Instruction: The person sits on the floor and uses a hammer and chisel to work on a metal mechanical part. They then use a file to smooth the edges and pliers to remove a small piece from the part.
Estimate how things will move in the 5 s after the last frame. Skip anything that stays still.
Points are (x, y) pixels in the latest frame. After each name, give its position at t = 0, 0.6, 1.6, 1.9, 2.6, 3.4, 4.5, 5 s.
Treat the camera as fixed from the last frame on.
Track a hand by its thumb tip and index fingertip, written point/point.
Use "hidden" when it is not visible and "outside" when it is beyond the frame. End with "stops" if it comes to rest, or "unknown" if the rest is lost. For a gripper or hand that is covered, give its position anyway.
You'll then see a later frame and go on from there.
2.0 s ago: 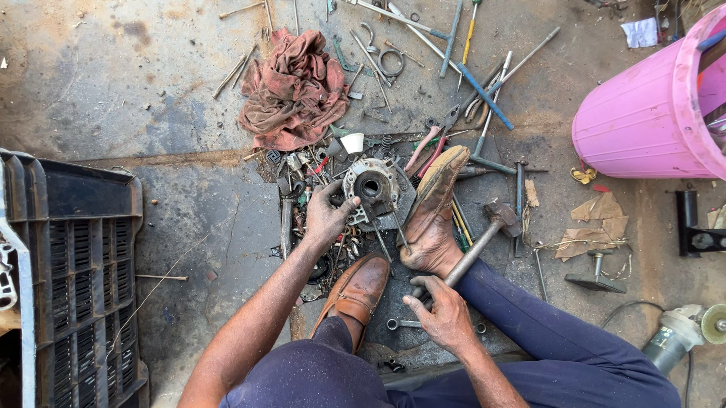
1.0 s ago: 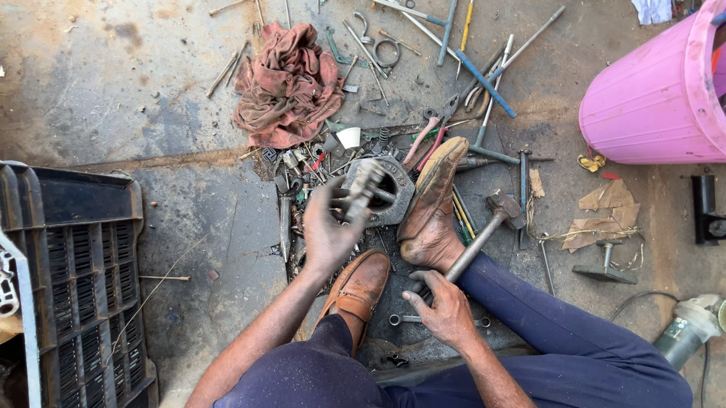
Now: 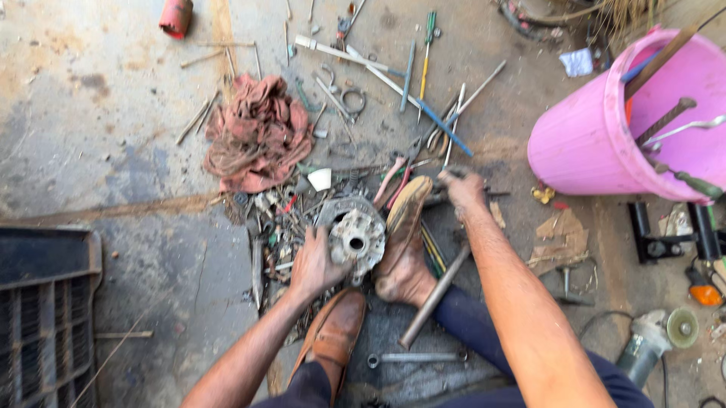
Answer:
metal crankcase half with two long studs: (356, 241) (322, 241) (321, 248) (326, 253) (326, 271) (333, 247) (326, 256) (331, 257)
pliers with red and pink handles: (402, 172) (402, 172) (458, 262) (415, 309) (405, 327) (405, 325) (399, 325) (403, 319)
left hand: (353, 262)/(327, 228) (324, 256)/(320, 241) (316, 265)/(322, 239) (322, 273)/(328, 242) (311, 275)/(333, 253) (284, 248)/(330, 233) (297, 242)/(334, 238) (315, 250)/(335, 249)
right hand: (440, 173)/(443, 167) (405, 177)/(413, 177) (456, 287)/(444, 247) (412, 330)/(399, 301) (404, 348)/(395, 304) (403, 348)/(394, 313) (397, 347)/(388, 312) (401, 341)/(393, 310)

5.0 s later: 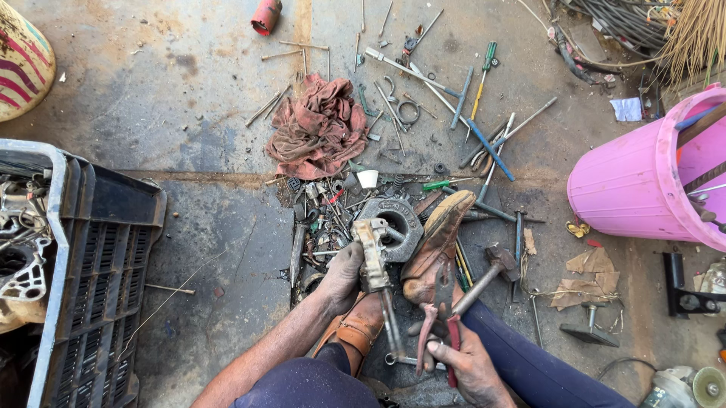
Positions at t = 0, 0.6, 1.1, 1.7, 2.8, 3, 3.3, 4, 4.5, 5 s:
metal crankcase half with two long studs: (371, 254) (381, 246) (387, 256) (390, 264) (393, 267) (390, 253) (387, 260) (387, 273) (390, 279) (390, 280)
pliers with red and pink handles: (440, 320) (480, 324) (420, 332) (428, 337) (429, 338) (439, 325) (458, 312) (461, 294) (467, 297) (463, 303)
left hand: (358, 244)/(374, 247) (379, 253)/(378, 234) (388, 265)/(366, 252) (393, 270)/(373, 252) (392, 277)/(389, 255) (392, 281)/(389, 256) (390, 281)/(385, 257) (366, 255)/(386, 262) (369, 270)/(382, 262) (367, 269)/(381, 259)
right hand: (431, 344)/(423, 314) (463, 355)/(457, 313) (415, 369)/(401, 340) (427, 371)/(410, 347) (422, 358)/(410, 352) (433, 352)/(422, 342) (456, 335)/(442, 322) (466, 301)/(468, 269) (475, 305)/(477, 271) (477, 306)/(474, 279)

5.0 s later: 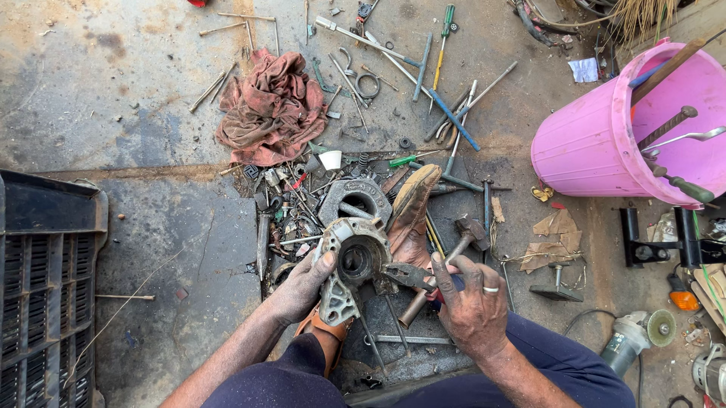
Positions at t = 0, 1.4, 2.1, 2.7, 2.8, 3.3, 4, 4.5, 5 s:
metal crankcase half with two long studs: (354, 264) (359, 258) (372, 247) (353, 246) (352, 253) (354, 257) (354, 243) (363, 263) (370, 271)
pliers with red and pink handles: (427, 280) (419, 290) (403, 326) (387, 299) (389, 311) (389, 319) (388, 326) (393, 342) (391, 350)
left hand: (328, 256)/(344, 244) (320, 235)/(359, 243) (390, 292)/(373, 203) (340, 232)/(356, 209) (332, 237)/(352, 211) (350, 260)/(340, 201) (381, 285)/(336, 197) (383, 304)/(356, 217) (387, 313)/(365, 232)
right hand: (440, 281)/(435, 256) (426, 303)/(417, 269) (385, 344)/(393, 345) (372, 323)/(378, 319) (374, 331)/(373, 321) (380, 346)/(383, 347) (382, 356)/(384, 351) (386, 367)/(387, 340) (368, 368)/(380, 377)

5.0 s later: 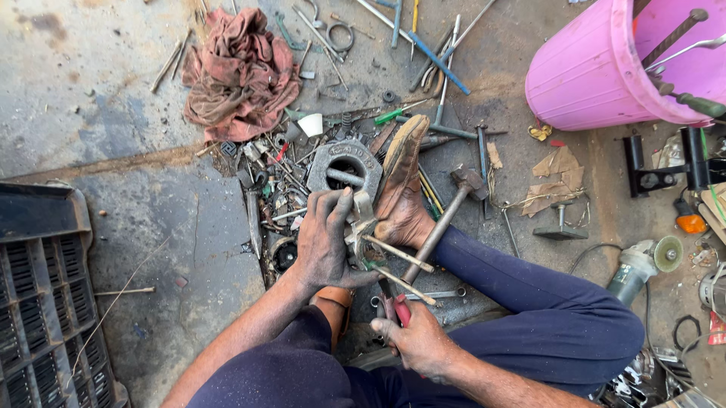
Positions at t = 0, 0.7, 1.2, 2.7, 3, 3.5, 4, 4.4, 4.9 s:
metal crankcase half with two long studs: (360, 230) (351, 236) (348, 241) (344, 219) (343, 220) (345, 225) (340, 222) (339, 221) (345, 225)
pliers with red and pink handles: (394, 304) (391, 298) (414, 299) (390, 302) (389, 302) (386, 305) (392, 305) stops
left hand: (384, 270)/(348, 190) (330, 220)/(352, 205) (310, 215)/(352, 207) (375, 253)/(327, 184) (375, 256)/(327, 185) (373, 265)/(327, 187) (370, 258)/(322, 185) (372, 255)/(322, 184) (373, 262)/(326, 184)
right hand: (372, 324)/(386, 330) (377, 320)/(383, 318) (405, 336)/(404, 297) (391, 334)/(398, 290) (391, 331)/(401, 289) (382, 340)/(381, 298) (388, 348)/(385, 292) (391, 337)/(387, 279) (390, 342)/(387, 275)

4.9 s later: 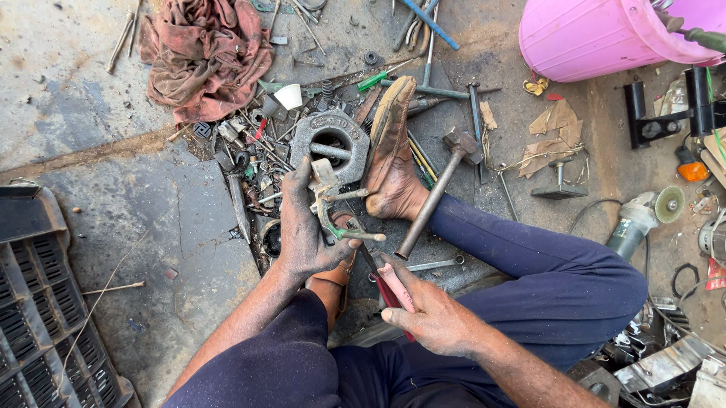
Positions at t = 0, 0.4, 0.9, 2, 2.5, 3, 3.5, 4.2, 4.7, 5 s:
metal crankcase half with two long studs: (328, 201) (334, 206) (335, 209) (320, 230) (316, 225) (310, 225) (312, 216) (315, 219) (318, 197) (320, 200)
pliers with red and pink handles: (385, 277) (384, 281) (383, 285) (396, 270) (411, 253) (467, 134) (474, 76) (455, 50) stops
left hand: (360, 238)/(304, 157) (365, 244)/(313, 162) (364, 247)/(312, 166) (271, 202)/(328, 190) (267, 198)/(326, 185) (283, 203)/(320, 200) (276, 203)/(302, 198) (287, 211)/(311, 207) (281, 190)/(299, 184) (289, 197)/(305, 185)
right hand: (384, 316)/(378, 249) (387, 328)/(379, 261) (370, 318)/(372, 292) (394, 302)/(390, 289) (405, 282)/(401, 273) (455, 168)/(471, 146) (453, 95)/(487, 80) (448, 146)/(448, 136) (418, 218)/(415, 207) (404, 227)/(399, 216)

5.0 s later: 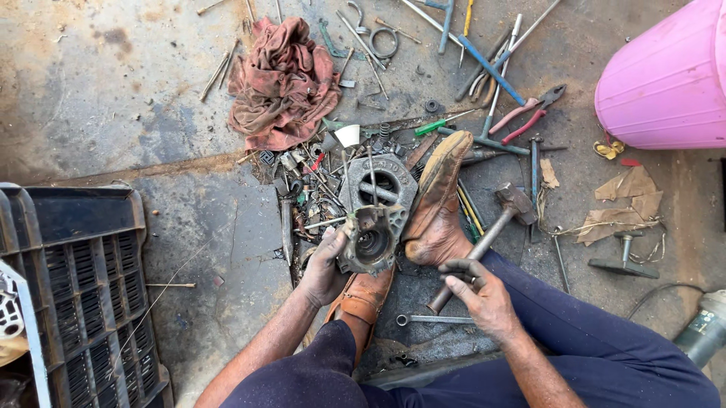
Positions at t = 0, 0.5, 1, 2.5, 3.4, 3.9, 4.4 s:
metal crankcase half with two long studs: (370, 240) (377, 247) (378, 248) (375, 242) (383, 249) (385, 257) (387, 262)
left hand: (342, 234)/(358, 223) (369, 270)/(374, 236) (371, 273)/(375, 233) (362, 268)/(365, 223) (379, 278)/(374, 236) (369, 275)/(371, 232) (359, 248)/(373, 234)
right hand: (450, 281)/(447, 267) (445, 279)/(444, 266) (444, 275)/(444, 262) (402, 301)/(405, 264) (398, 273)/(406, 234) (412, 284)/(426, 251) (417, 274)/(427, 241)

